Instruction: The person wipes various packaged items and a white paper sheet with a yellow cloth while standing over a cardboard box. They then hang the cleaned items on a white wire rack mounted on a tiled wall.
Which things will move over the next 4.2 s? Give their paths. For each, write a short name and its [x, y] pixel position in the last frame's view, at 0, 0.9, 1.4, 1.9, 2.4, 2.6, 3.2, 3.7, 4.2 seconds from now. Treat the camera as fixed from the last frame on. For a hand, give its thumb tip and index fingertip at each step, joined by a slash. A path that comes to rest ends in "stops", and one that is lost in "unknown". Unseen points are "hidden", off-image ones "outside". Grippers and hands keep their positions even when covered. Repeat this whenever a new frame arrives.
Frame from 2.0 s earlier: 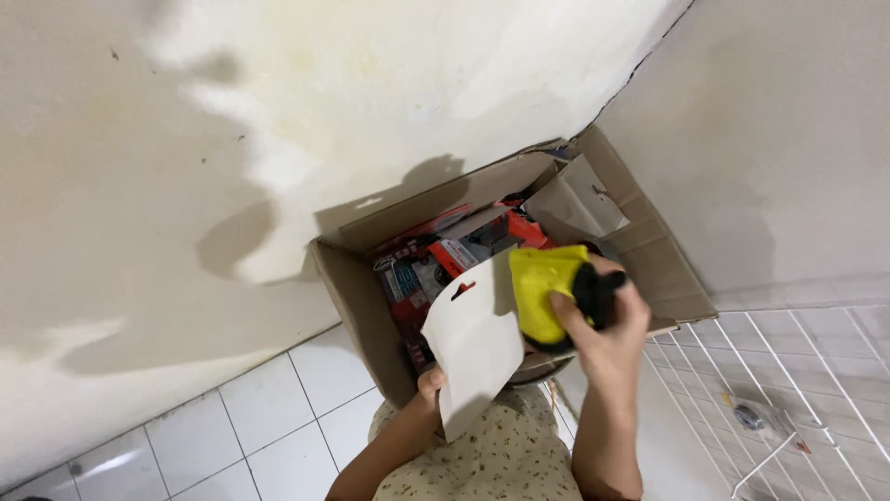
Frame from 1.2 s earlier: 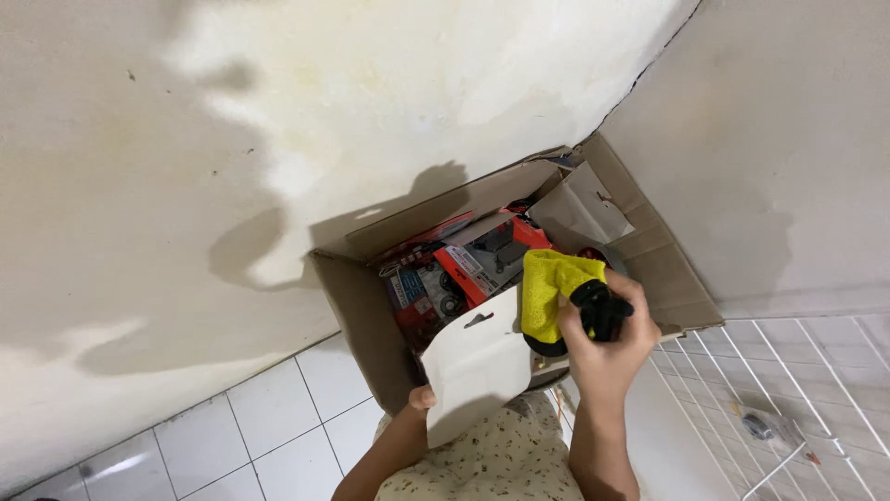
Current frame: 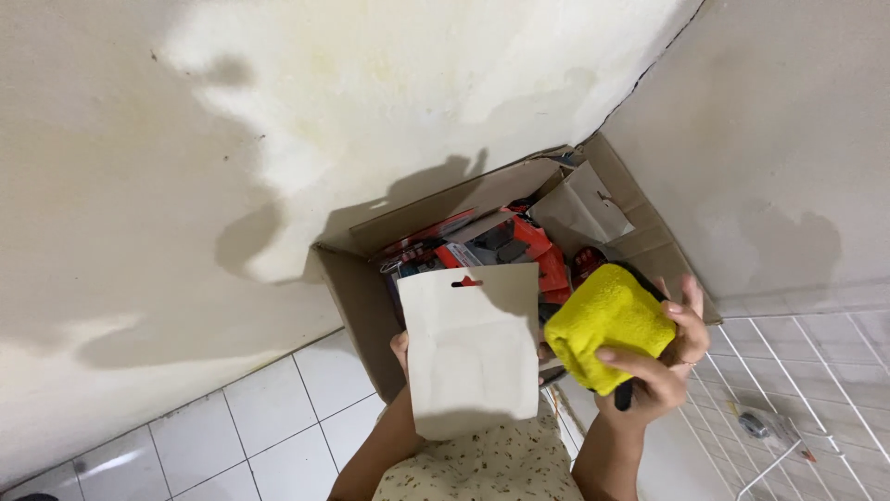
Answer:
yellow and black cloth: [609, 326] [469, 348] [515, 315] [521, 314] [424, 385] [495, 316] [439, 360] [467, 358] [493, 383]
red and gray brake pad package with white back: [470, 351] [497, 322] [478, 358] [453, 346] [453, 310] [447, 358] [432, 319] [474, 319] [418, 329]
left hand: [419, 348]/[467, 306] [410, 335]/[466, 295] [397, 351]/[446, 309] [380, 350]/[427, 303] [377, 356]/[425, 303] [392, 352]/[444, 278] [390, 377]/[443, 275] [451, 380]/[486, 304] [378, 370]/[421, 279]
right hand: [581, 335]/[604, 348] [488, 350]/[484, 333] [494, 339]/[492, 329] [533, 335]/[513, 307] [463, 381]/[444, 344] [504, 335]/[496, 298] [465, 364]/[462, 331] [468, 378]/[476, 335] [484, 409]/[489, 372]

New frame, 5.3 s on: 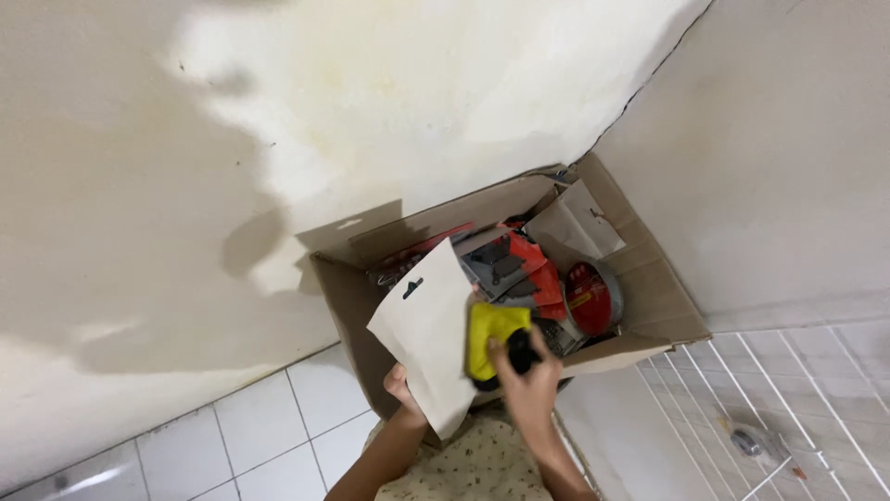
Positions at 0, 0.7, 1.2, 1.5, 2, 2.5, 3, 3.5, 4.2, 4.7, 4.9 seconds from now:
yellow and black cloth: [498, 341] [484, 352] [507, 320] [508, 357] [534, 374] [453, 463] [479, 359] [477, 395] [432, 427] [476, 363] [468, 355]
red and gray brake pad package with white back: [428, 334] [485, 346] [449, 356] [390, 335] [439, 315] [438, 345] [429, 354] [400, 349] [450, 345] [473, 348] [474, 343]
left hand: [403, 369]/[445, 319] [457, 394]/[474, 337] [438, 382]/[461, 314] [420, 349]/[440, 293] [406, 330]/[425, 300] [401, 343]/[460, 290] [417, 377]/[460, 297] [369, 383]/[421, 282] [376, 397]/[454, 321] [449, 401]/[478, 342] [449, 390]/[475, 345]
right hand: [487, 356]/[491, 344] [476, 366]/[483, 331] [512, 331]/[513, 306] [505, 367]/[514, 342] [525, 373]/[537, 345] [465, 457]/[464, 437] [489, 373]/[484, 335] [473, 409]/[475, 374] [420, 429]/[431, 400] [484, 364]/[490, 344] [475, 359]/[479, 334]

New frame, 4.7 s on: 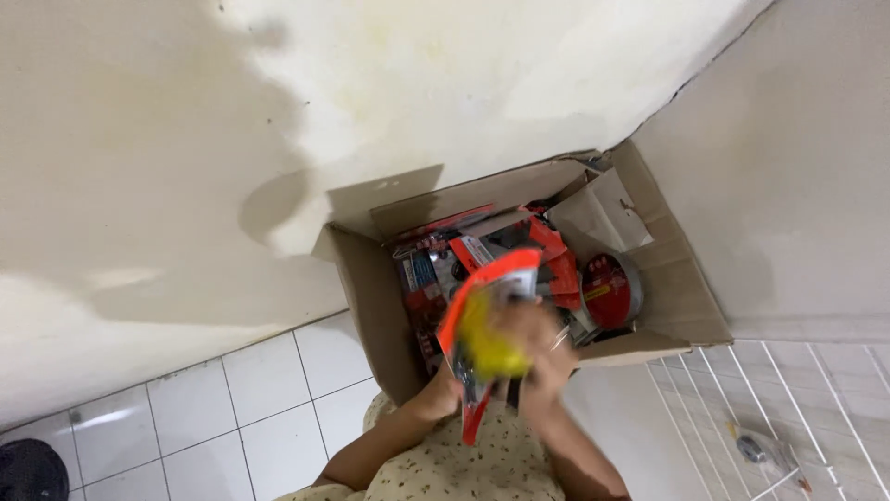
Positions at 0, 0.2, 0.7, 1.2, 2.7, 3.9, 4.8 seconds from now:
yellow and black cloth: [489, 338] [483, 329] [468, 311] [480, 313] [494, 281] [475, 332] [441, 397]
red and gray brake pad package with white back: [483, 327] [483, 323] [459, 348] [445, 334] [451, 356] [420, 313] [451, 308]
left hand: [454, 376]/[488, 323] [454, 367]/[483, 325] [424, 381]/[458, 323] [399, 346]/[437, 321] [421, 372]/[458, 307] [379, 328]/[441, 256] [399, 319]/[472, 269]
right hand: [497, 341]/[506, 320] [489, 333]/[497, 308] [484, 320]/[478, 304] [477, 323]/[473, 301] [496, 292]/[499, 256] [475, 333]/[479, 311] [429, 394]/[441, 366]

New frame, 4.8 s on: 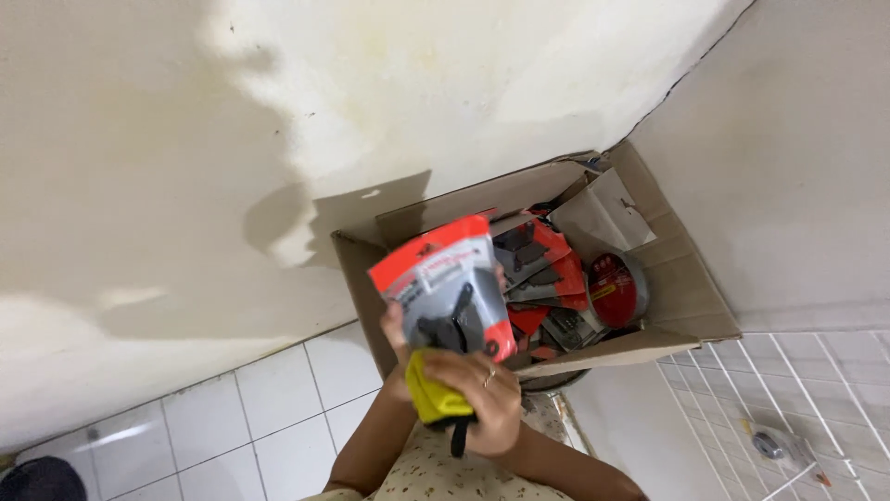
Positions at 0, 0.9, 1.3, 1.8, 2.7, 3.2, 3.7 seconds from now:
yellow and black cloth: [439, 391] [506, 365] [506, 322] [451, 368] [459, 350] [454, 400] [513, 300]
red and gray brake pad package with white back: [446, 302] [435, 309] [474, 333] [489, 305] [441, 313] [452, 314] [470, 326]
left hand: [395, 314]/[467, 263] [385, 332]/[444, 266] [448, 372]/[486, 339] [455, 369]/[495, 323] [400, 339]/[447, 285] [415, 332]/[480, 277] [448, 353]/[481, 314]
right hand: [428, 388]/[439, 360] [501, 371]/[514, 330] [496, 333]/[511, 306] [431, 368]/[448, 330] [456, 363]/[454, 327] [438, 417]/[441, 382] [494, 321]/[507, 283]

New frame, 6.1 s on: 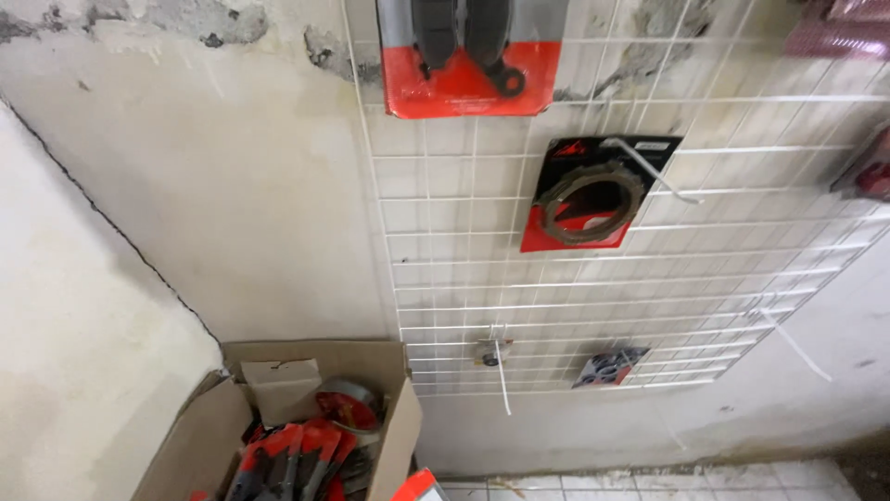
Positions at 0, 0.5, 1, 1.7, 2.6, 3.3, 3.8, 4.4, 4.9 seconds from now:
red and gray brake pad package with white back: hidden hidden [604, 378] outside outside [619, 6] [630, 31] [522, 123] hidden

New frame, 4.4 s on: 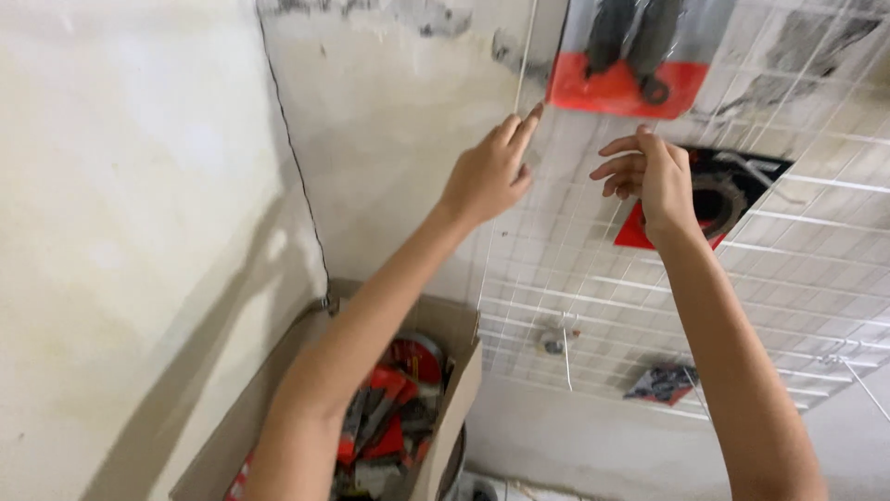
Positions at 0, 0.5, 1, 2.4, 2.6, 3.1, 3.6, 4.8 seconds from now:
yellow and black cloth: hidden [353, 492] [353, 492] [377, 469] [369, 490] [347, 483] [351, 487] [341, 372]
red and gray brake pad package with white back: [332, 371] [332, 371] [332, 371] [332, 371] [332, 371] [332, 371] [326, 379] [293, 384]
left hand: [522, 170]/[530, 116] [344, 272]/[351, 264] [254, 455]/[260, 444] [246, 436]/[258, 430] [243, 430]/[254, 426] [274, 443]/[269, 437] [338, 355]/[322, 352] [281, 349]/[282, 350]
right hand: [647, 128]/[608, 156] [397, 370]/[399, 371] [339, 435]/[324, 431] [379, 453]/[367, 446] [374, 458]/[361, 457] [348, 432]/[317, 410] [352, 449]/[344, 416] [333, 311]/[341, 308]

